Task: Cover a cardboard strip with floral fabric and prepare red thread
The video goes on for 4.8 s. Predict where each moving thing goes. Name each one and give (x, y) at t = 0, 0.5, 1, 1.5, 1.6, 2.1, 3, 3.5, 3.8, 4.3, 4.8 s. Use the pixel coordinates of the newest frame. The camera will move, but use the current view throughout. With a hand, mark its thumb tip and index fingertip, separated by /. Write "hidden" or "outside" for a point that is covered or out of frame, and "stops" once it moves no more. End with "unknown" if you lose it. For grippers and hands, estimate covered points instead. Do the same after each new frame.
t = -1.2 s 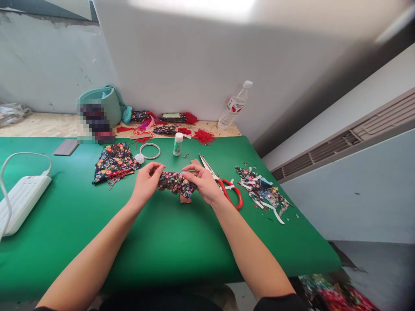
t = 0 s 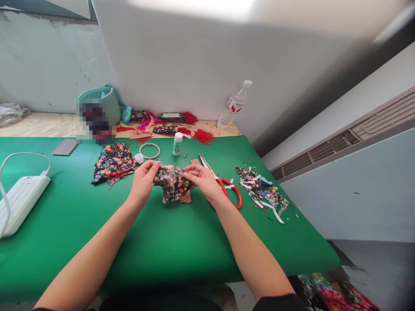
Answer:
black floral fabric piece: (172, 183) (166, 179) (169, 172) (167, 183) (168, 185) (176, 186) (164, 187) (179, 191) (186, 192) (184, 195) (168, 195)
brown cardboard strip: (186, 195) (186, 195) (186, 195) (186, 195) (186, 195) (186, 195) (188, 175) (189, 171) (195, 163) (198, 162) (195, 176)
left hand: (162, 162)/(161, 168) (160, 159)/(157, 165) (158, 160)/(155, 164) (163, 174)/(155, 181) (164, 176)/(156, 185) (176, 188)/(171, 168) (164, 196)/(164, 173) (189, 202)/(184, 176) (190, 191)/(184, 171) (185, 207)/(188, 183) (185, 207)/(184, 177)
right hand: (183, 175)/(184, 171) (182, 188)/(180, 178) (189, 171)/(188, 171) (188, 194)/(184, 192) (186, 197)/(184, 194) (189, 186)/(181, 180) (186, 186)/(188, 162) (186, 182)/(190, 155) (190, 175)/(199, 149) (191, 174)/(203, 148) (191, 189)/(193, 158)

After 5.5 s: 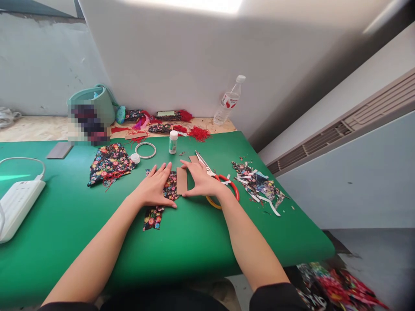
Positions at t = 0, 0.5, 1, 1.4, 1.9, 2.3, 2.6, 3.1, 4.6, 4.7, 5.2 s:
black floral fabric piece: (165, 192) (171, 184) (179, 188) (182, 190) (175, 185) (177, 184) (174, 185) (172, 186) stops
brown cardboard strip: (182, 181) (188, 170) (193, 164) (192, 163) (194, 166) (192, 169) (187, 176) (183, 181) (183, 189) (182, 189) (185, 182)
left hand: (176, 208)/(173, 165) (182, 192)/(166, 171) (179, 185)/(167, 170) (184, 191)/(182, 168) (166, 175)/(149, 161) (184, 192)/(174, 167) (180, 199)/(175, 167) (178, 202)/(175, 166) (161, 176)/(152, 158) (163, 177)/(155, 159) (171, 188)/(157, 162)
right hand: (183, 195)/(179, 160) (187, 184)/(190, 150) (189, 177)/(199, 142) (188, 177)/(199, 141) (188, 179)/(198, 142) (190, 182)/(195, 147) (187, 191)/(185, 155) (183, 197)/(179, 159) (185, 205)/(176, 166) (185, 205)/(176, 166) (186, 195)/(181, 160)

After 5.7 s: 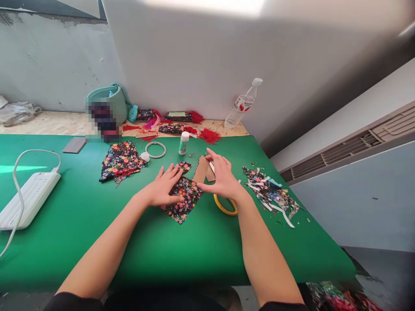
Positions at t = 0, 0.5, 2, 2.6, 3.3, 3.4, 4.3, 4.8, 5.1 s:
black floral fabric piece: (184, 195) (184, 193) (172, 192) stops
brown cardboard strip: (201, 170) (203, 169) (181, 191) (183, 189) (179, 190) stops
left hand: (187, 197)/(184, 170) (188, 208)/(193, 175) (172, 179)/(176, 166) (172, 179)/(176, 166) (172, 178)/(176, 163) (172, 178)/(177, 164) (183, 196)/(179, 169) unknown
right hand: (197, 183)/(205, 148) (199, 182)/(208, 146) (184, 206)/(182, 163) (185, 205)/(180, 165) (184, 196)/(183, 162) (189, 186)/(186, 163) (201, 173)/(200, 166) (204, 175)/(204, 168) (198, 178)/(192, 171)

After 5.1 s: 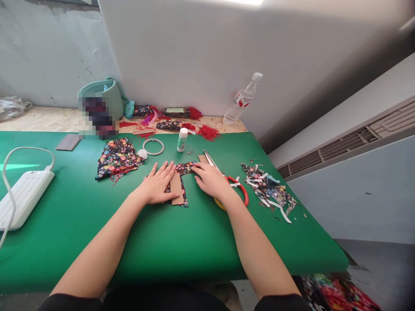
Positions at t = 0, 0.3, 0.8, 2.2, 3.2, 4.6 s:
black floral fabric piece: (169, 187) (170, 187) (167, 192) (165, 185) (165, 185) (178, 179)
brown cardboard strip: (176, 187) (176, 187) (177, 188) (176, 188) (175, 186) (192, 162)
left hand: (181, 194)/(177, 166) (183, 191)/(181, 165) (175, 179)/(179, 170) (160, 192)/(164, 168) (163, 200)/(168, 171) (184, 185)/(177, 167)
right hand: (196, 175)/(190, 168) (195, 176)/(191, 169) (195, 177)/(192, 169) (181, 207)/(173, 174) (178, 204)/(175, 164) (188, 179)/(210, 141)

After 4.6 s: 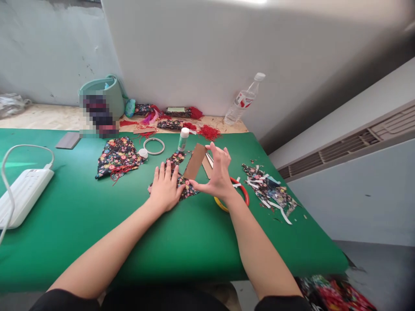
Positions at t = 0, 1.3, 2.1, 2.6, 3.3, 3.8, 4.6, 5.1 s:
brown cardboard strip: (195, 162) (189, 177) (185, 186) stops
left hand: (185, 185)/(178, 167) (176, 181)/(178, 164) unknown
right hand: (190, 179)/(213, 141) (188, 191)/(193, 152) (187, 202)/(182, 162) stops

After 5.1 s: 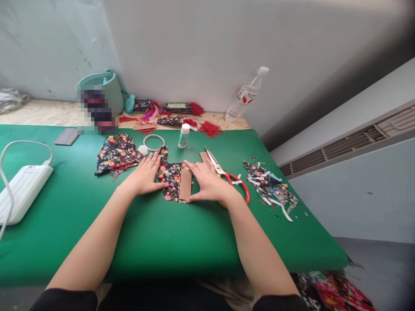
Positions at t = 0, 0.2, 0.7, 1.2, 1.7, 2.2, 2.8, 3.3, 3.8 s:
left hand: (169, 185)/(162, 157) (169, 184)/(162, 156) (172, 178)/(178, 178) (167, 176)/(174, 175) (177, 192)/(183, 179) (178, 193)/(186, 180) (164, 138)/(166, 134) (153, 127)/(151, 129) (147, 125)/(149, 126)
right hand: (186, 201)/(182, 160) (186, 201)/(183, 162) (185, 192)/(191, 184) (187, 187)/(191, 183) (187, 187)/(191, 177) (187, 187)/(190, 179) stops

